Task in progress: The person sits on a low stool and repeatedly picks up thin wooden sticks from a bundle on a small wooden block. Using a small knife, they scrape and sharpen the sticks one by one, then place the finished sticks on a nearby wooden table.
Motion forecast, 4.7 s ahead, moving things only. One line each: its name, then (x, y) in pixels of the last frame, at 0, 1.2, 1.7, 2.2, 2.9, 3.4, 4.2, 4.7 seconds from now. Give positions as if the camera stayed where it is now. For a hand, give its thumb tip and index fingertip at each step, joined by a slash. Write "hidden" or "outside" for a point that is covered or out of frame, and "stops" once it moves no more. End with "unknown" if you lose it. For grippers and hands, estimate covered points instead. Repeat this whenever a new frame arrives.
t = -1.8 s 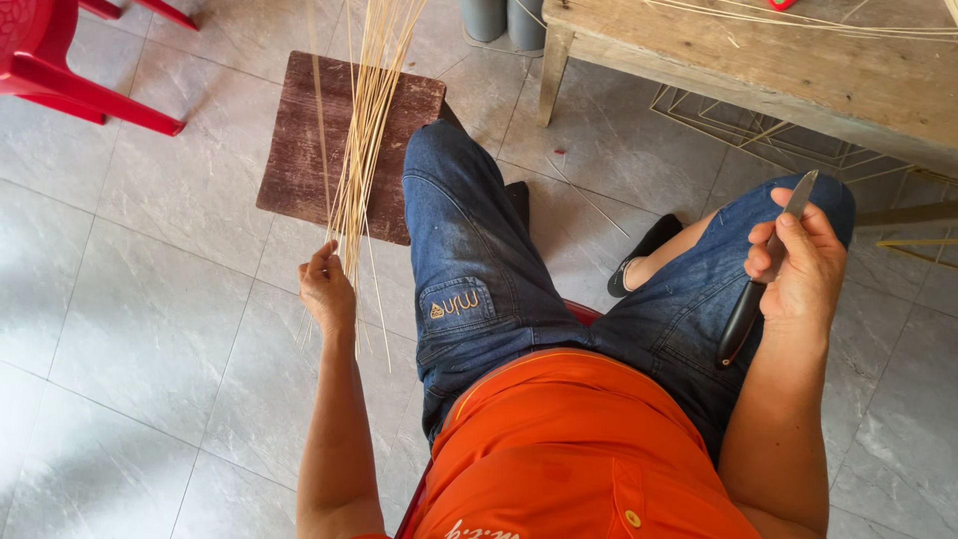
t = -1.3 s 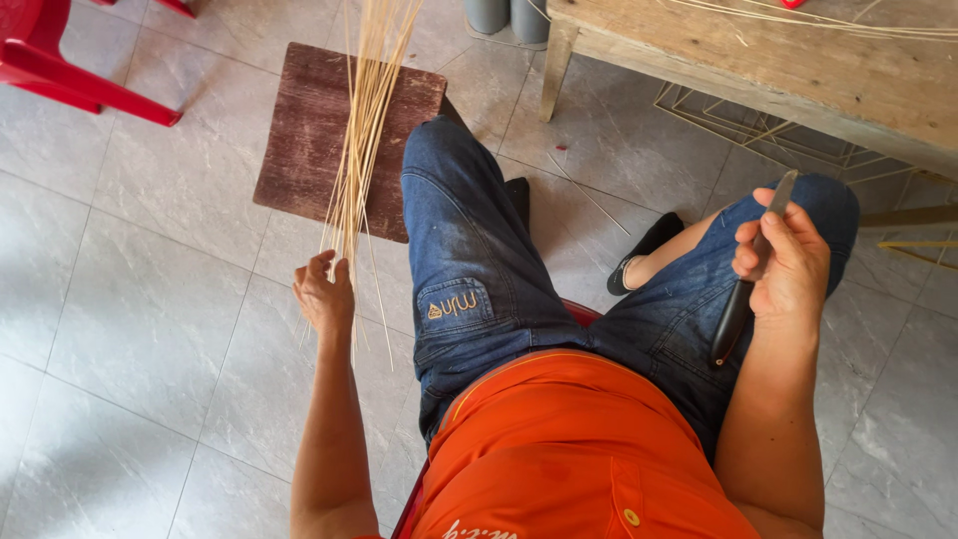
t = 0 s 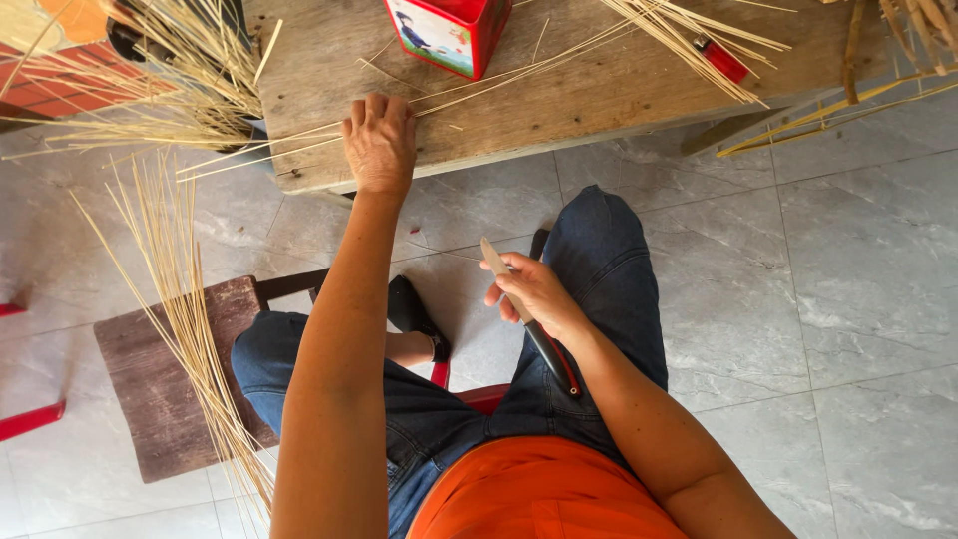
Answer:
small knife with black handle: (528, 317) (526, 313) (525, 306) (514, 234) (646, 189) (673, 155) (672, 173) (670, 186)
thin bamboo stick: (419, 102) (465, 56) (464, 126) (524, 82) (540, 157) hidden hidden (486, 223)
thin bamboo stick: hidden hidden (541, 127) (592, 168) (439, 242) (439, 242) (455, 249) (467, 254)
left hand: (412, 121)/(409, 112) (434, 64)/(434, 62) (487, 91)/(498, 93) (506, 98)/(504, 91) (523, 173)/(524, 164) (504, 196)/(504, 187) (495, 205)/(500, 197) (499, 229)/(508, 223)
right hand: (498, 277)/(482, 266) (496, 273)/(481, 262) (494, 263)/(482, 249) (494, 182)/(493, 160) (695, 129)/(685, 113) (701, 124)/(686, 122) (698, 161)/(682, 154) (705, 154)/(686, 144)

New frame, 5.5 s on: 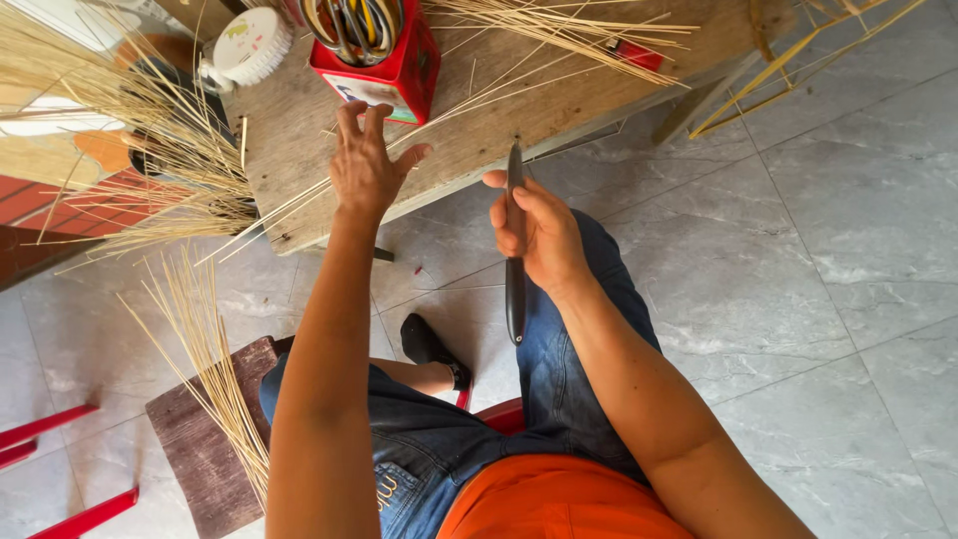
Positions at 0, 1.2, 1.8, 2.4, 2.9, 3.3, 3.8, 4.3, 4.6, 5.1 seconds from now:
small knife with black handle: (515, 243) (571, 265) (488, 354) (617, 285) (542, 326) (524, 324) (559, 309) (529, 323) (501, 332) (576, 286)
thin bamboo stick: (412, 132) (485, 309) (460, 333) (464, 340) (494, 310) (518, 282) (597, 231) (541, 226) (517, 237) (522, 250)
left hand: (419, 145)/(389, 110) (381, 429)/(393, 417) (433, 388)/(442, 372) (405, 409)/(416, 402) (416, 400)/(421, 389) (437, 371)/(444, 366) (467, 344)/(453, 318) (478, 347)/(473, 340) (463, 353)/(458, 350) (452, 375)/(448, 372)
right hand: (521, 192)/(493, 179) (559, 240)/(542, 228) (492, 364)/(464, 328) (598, 256)/(593, 232) (521, 306)/(504, 283) (509, 316)/(490, 296) (544, 286)/(529, 264) (508, 303)/(491, 283) (489, 329)/(471, 308) (557, 265)/(546, 228)

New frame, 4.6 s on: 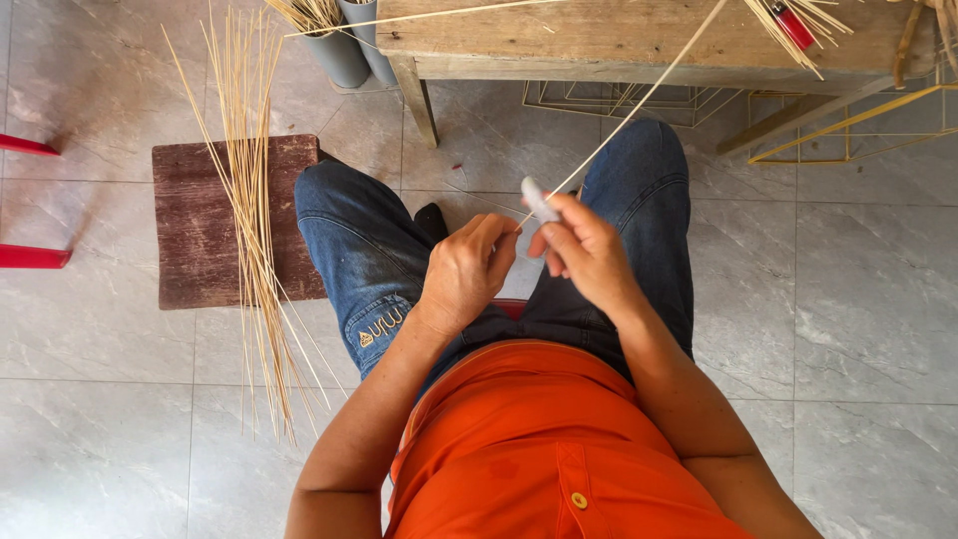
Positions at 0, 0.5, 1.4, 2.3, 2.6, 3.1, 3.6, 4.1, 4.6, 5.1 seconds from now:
small knife with black handle: (557, 232) (661, 203) (549, 255) (549, 243) (631, 226) (723, 208) (648, 221) (664, 209) (746, 205) (566, 225)
thin bamboo stick: (621, 124) (624, 138) (584, 150) (605, 142) (661, 151) (603, 187) (543, 140) (621, 170) (417, 164) (585, 183)
left hand: (514, 238)/(510, 233) (495, 258)/(491, 254) (506, 268)/(522, 273) (493, 258)/(504, 254) (447, 273)/(459, 277) (381, 275)/(394, 279) (414, 264)/(431, 272) (412, 276)/(425, 287) (370, 254)/(389, 255) (491, 253)/(503, 257)
right hand: (546, 225)/(533, 197) (649, 172)/(653, 128) (540, 265)/(518, 228) (536, 231)/(518, 215) (620, 187)/(609, 170) (734, 162)/(738, 140) (640, 207)/(635, 165) (657, 173)/(649, 153) (763, 156)/(768, 130) (558, 223)/(541, 200)

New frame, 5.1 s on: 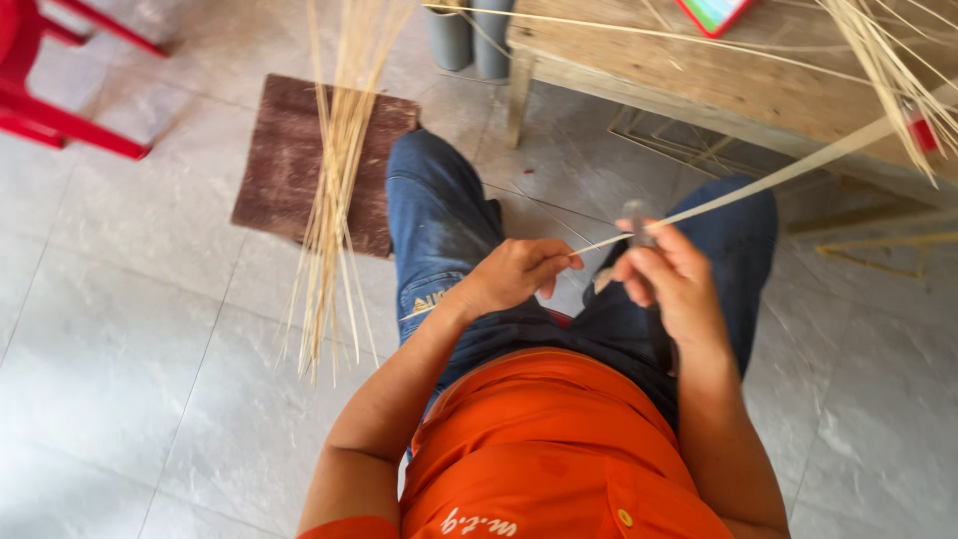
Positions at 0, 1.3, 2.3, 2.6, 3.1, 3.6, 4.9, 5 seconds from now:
small knife with black handle: (644, 255) hidden (685, 250) (748, 230) (677, 275) (660, 268) (611, 279) (609, 276)
thin bamboo stick: (674, 219) (643, 244) (676, 223) (609, 212) (337, 190) (337, 190) hidden hidden
thin bamboo stick: (674, 36) (674, 36) (674, 36) (674, 36) (674, 36) (674, 36) outside outside
left hand: (566, 262)/(575, 269) (564, 276)/(578, 284) (622, 256)/(633, 258) (540, 262)/(551, 257) (339, 283)/(351, 277) (348, 325)/(356, 325) (558, 38)/(548, 27) (559, 41)/(552, 29)
right hand: (637, 250)/(624, 225) (716, 226)/(706, 202) (677, 242)/(668, 226) (740, 234)/(737, 205) (671, 230)/(659, 208) (651, 226)/(638, 205) (597, 235)/(584, 218) (596, 234)/(583, 216)

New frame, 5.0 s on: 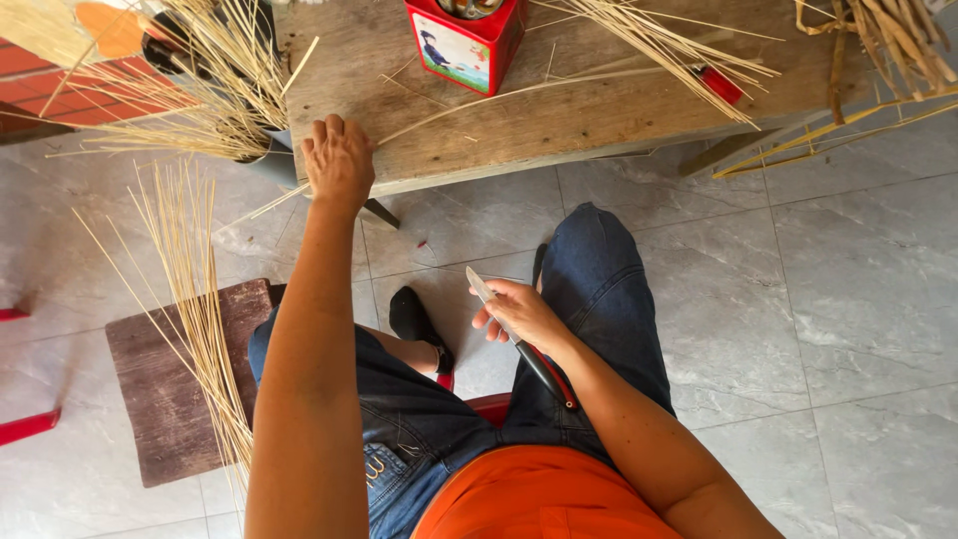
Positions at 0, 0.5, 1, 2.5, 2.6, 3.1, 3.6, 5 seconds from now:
small knife with black handle: (519, 337) (519, 335) (534, 342) (482, 379) (484, 374) (635, 313) (540, 360) (510, 346)
thin bamboo stick: (442, 114) (389, 104) (433, 260) (531, 293) (510, 305) (549, 301) (485, 307) (532, 296)
left hand: (372, 141)/(359, 135) (374, 115)/(367, 107) (401, 306)/(407, 294) (424, 405)/(435, 391) (431, 406)/(440, 393) (374, 436)/(384, 425) (405, 419)/(418, 409) (439, 400)/(451, 392)
right hand: (489, 305)/(472, 289) (489, 304)/(473, 289) (510, 308)/(489, 272) (478, 387)/(453, 344) (480, 375)/(457, 339) (628, 269)/(618, 246) (529, 351)/(509, 307) (503, 350)/(483, 328)

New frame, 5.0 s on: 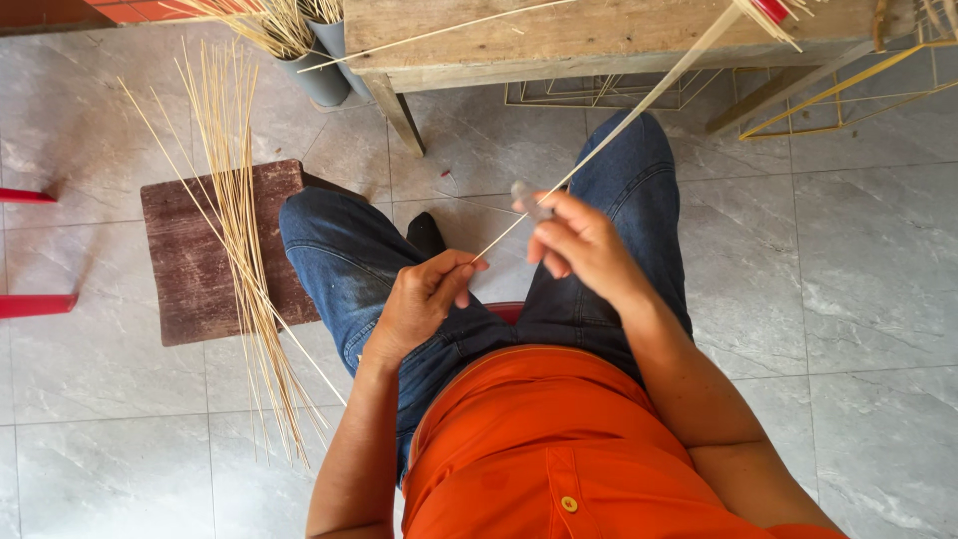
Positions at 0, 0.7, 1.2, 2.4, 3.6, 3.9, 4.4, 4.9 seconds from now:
small knife with black handle: (546, 225) (524, 249) (625, 206) (608, 210) (600, 224) (671, 191) (518, 241) (631, 206)
thin bamboo stick: (576, 168) (572, 172) (577, 184) (562, 185) (562, 179) (564, 190) (546, 180) (599, 168)
left hand: (472, 268)/(483, 265) (486, 253)/(496, 249) (462, 281)/(474, 284) (464, 267)/(476, 264) (474, 252)/(478, 249) (463, 270)/(471, 271) (474, 261)/(487, 269) (448, 293)/(460, 303)
right hand: (539, 228)/(521, 205) (523, 255)/(504, 221) (614, 172)/(599, 157) (595, 186)/(579, 166) (585, 190)/(569, 167) (674, 138)/(670, 106) (515, 247)/(494, 228) (622, 169)/(609, 150)

